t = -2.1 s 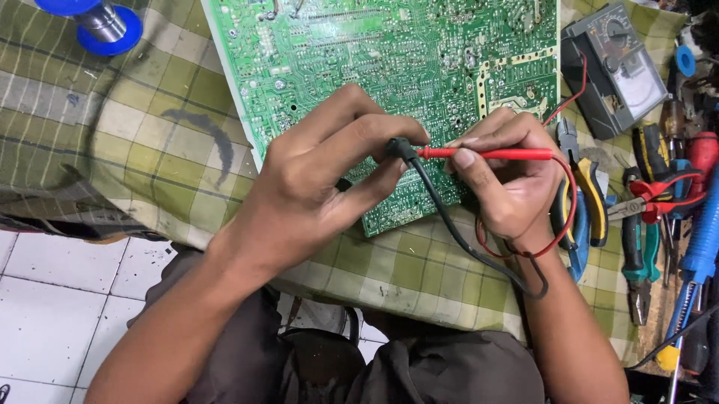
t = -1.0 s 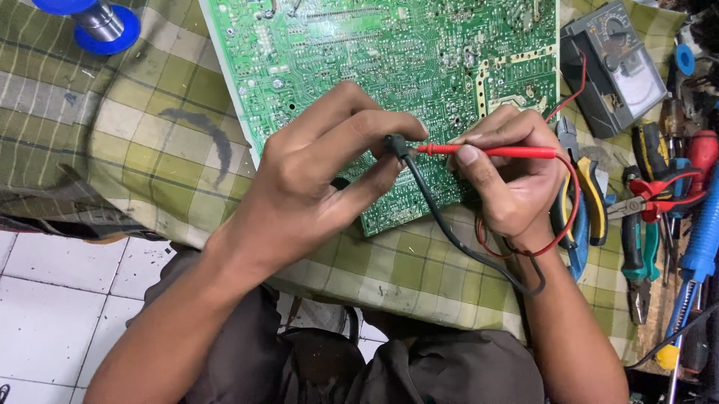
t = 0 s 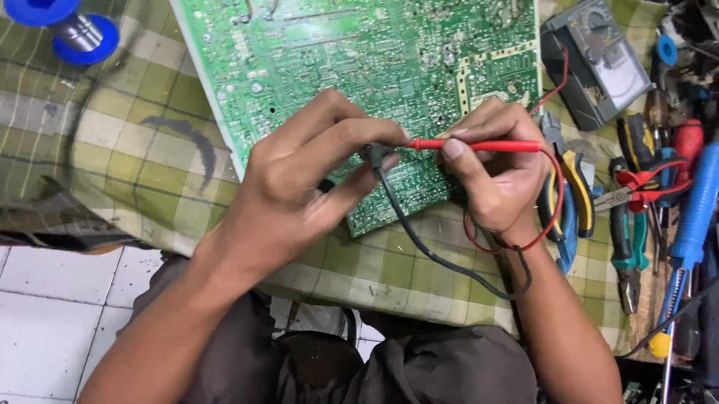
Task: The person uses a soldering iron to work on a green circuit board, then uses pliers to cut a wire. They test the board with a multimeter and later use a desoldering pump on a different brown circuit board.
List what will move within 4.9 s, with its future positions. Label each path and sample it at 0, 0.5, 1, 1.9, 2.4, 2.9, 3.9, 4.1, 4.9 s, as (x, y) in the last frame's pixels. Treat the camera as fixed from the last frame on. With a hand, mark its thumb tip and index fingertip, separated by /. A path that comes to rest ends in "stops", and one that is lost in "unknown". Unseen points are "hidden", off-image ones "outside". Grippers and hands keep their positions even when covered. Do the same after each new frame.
red multimeter probe: (474, 145) (480, 144) (480, 145) (490, 142) (491, 142) (499, 139) (505, 140) (506, 140) (489, 148)
black multimeter probe: (374, 154) (375, 152) (377, 153) (378, 154) (379, 155) (379, 161) (379, 161) (382, 162) (388, 160)
left hand: (390, 158)/(401, 133) (391, 160)/(400, 133) (397, 159)/(404, 133) (396, 162)/(405, 135) (399, 162)/(408, 136) (397, 163)/(408, 144) (396, 168)/(409, 145) (392, 167)/(408, 146) (404, 173)/(414, 146)
right hand: (451, 137)/(466, 141) (457, 137)/(472, 141) (457, 140)/(472, 144) (466, 134)/(485, 136) (466, 134)/(484, 140) (477, 131)/(488, 134) (481, 132)/(496, 138) (482, 135)/(498, 139) (462, 146)/(481, 148)

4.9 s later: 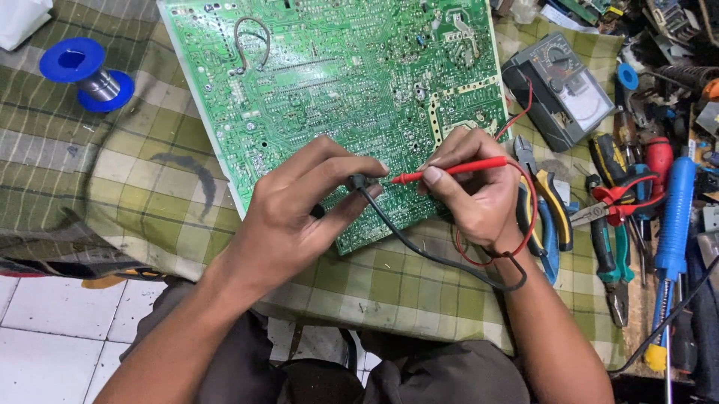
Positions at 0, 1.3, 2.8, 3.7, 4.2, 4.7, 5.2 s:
large circuit board, green on one side and brown on the other: (339, 103) (339, 103) (335, 113) (376, 116) (373, 74) (370, 117) (360, 107)
red multimeter probe: (452, 169) (549, 154) (538, 205) (613, 100) (591, 96) (594, 126) (525, 141)
black multimeter probe: (359, 182) (383, 189) (294, 170) (407, 76) (505, 19) (496, 38) (497, 52)
left hand: (375, 193)/(380, 169) (397, 194)/(391, 181) (312, 175)/(309, 151) (437, 77)/(428, 72) (505, 29)/outside (498, 58)/(491, 56) (493, 75)/(496, 65)
right hand: (428, 168)/(445, 169) (528, 148)/(529, 133) (531, 199)/(523, 179) (605, 79)/(598, 55) (587, 82)/(559, 65) (593, 112)/(564, 81) (499, 133)/(494, 127)

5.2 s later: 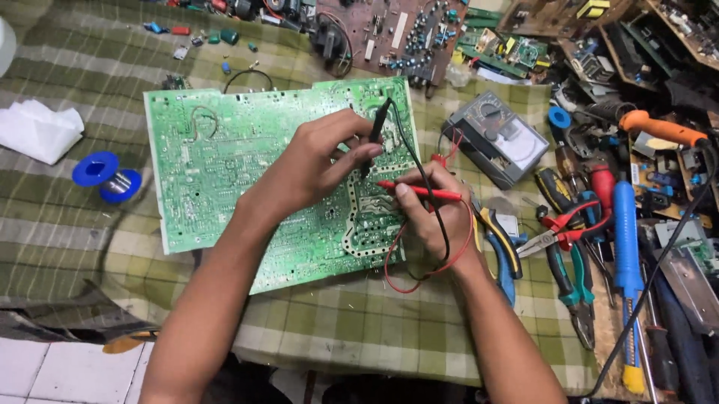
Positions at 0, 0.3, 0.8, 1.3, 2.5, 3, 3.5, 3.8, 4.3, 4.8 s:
red multimeter probe: (420, 191) (412, 195) (408, 197) (410, 199) (409, 202) (409, 202) (407, 203) (407, 204) (409, 206) (410, 209)
right hand: (397, 187)/(397, 182) (390, 193)/(389, 189) (387, 194)/(384, 190) (389, 195)/(387, 190) (389, 203)/(387, 195) (388, 200)/(388, 196) (390, 202)/(388, 198) (390, 204)/(389, 201) (389, 204)/(388, 203) (388, 209)/(389, 207)

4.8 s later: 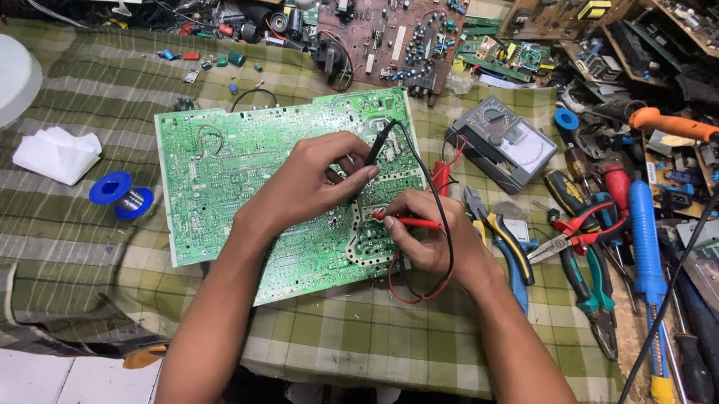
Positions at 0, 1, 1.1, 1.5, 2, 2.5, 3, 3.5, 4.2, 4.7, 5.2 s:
large circuit board, green on one side and brown on the other: (291, 193) (291, 193) (291, 193) (291, 193) (291, 193) (306, 186) (292, 184) (305, 243) (300, 261) stops
red multimeter probe: (408, 220) (407, 221) (408, 219) (424, 209) (566, 173) hidden hidden hidden hidden hidden hidden
black multimeter probe: (375, 150) (379, 155) (380, 156) (394, 168) hidden hidden hidden hidden hidden hidden hidden
blue-handled brush: (515, 259) (515, 259) (515, 259) (515, 259) (515, 259) (515, 259) (515, 259) (515, 259) (515, 259) (542, 276) (552, 274)
left hand: (371, 173)/(373, 163) (371, 179)/(375, 172) (372, 181)/(376, 175) (383, 195)/(385, 185) (273, 208)/(256, 178) (190, 198)/(151, 188) (40, 238)/(43, 174) (159, 315)/(117, 255) outside outside outside
right hand: (386, 220)/(388, 219) (385, 218)/(386, 220) (384, 217)/(385, 218) (416, 201)/(399, 165) (565, 153)/(570, 126) (481, 203)/(496, 155) (472, 150)/(434, 139) (456, 310)/(449, 276) (536, 320)/(540, 302) (529, 297)/(545, 292) (544, 284)/(553, 271)

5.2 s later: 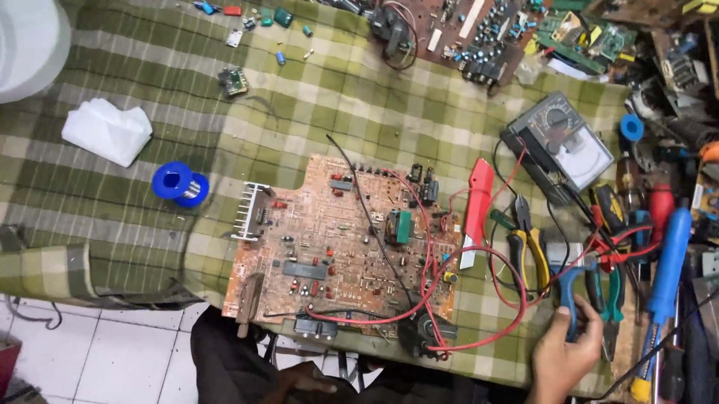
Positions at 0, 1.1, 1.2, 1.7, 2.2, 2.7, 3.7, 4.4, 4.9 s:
blue-handled brush: (567, 286) (621, 307) (627, 302) (611, 300) (572, 295) (501, 287) (313, 233) (335, 235) (305, 254)
left hand: (335, 390)/(319, 394) outside outside outside outside (167, 371)/(170, 360) (307, 160)/(296, 132) (296, 180)/(301, 166) (294, 184)/(297, 169)
right hand: (565, 313)/(575, 301) (600, 363)/(628, 358) (600, 360)/(610, 349) (594, 352)/(597, 349) outside outside (261, 293)/(271, 294) (269, 279)/(285, 271) (243, 299)/(268, 303)

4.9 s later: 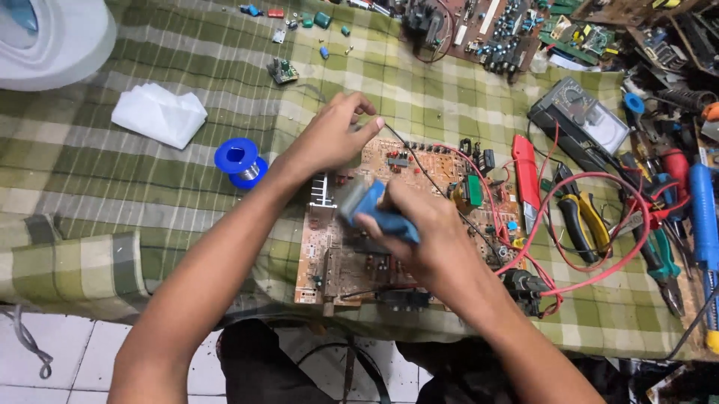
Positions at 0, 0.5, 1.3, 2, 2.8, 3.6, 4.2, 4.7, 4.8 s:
blue-handled brush: (376, 213) (378, 221) (412, 206) (426, 208) (443, 213) (441, 216) (427, 245) (454, 243) (440, 249)
right hand: (361, 220)/(392, 220) (364, 233)/(387, 226) (407, 211)/(420, 215) (418, 210)/(442, 222) (432, 216)/(449, 224) (436, 221)/(451, 228) (429, 262)/(434, 259) (441, 253)/(455, 252) (434, 250)/(450, 254)

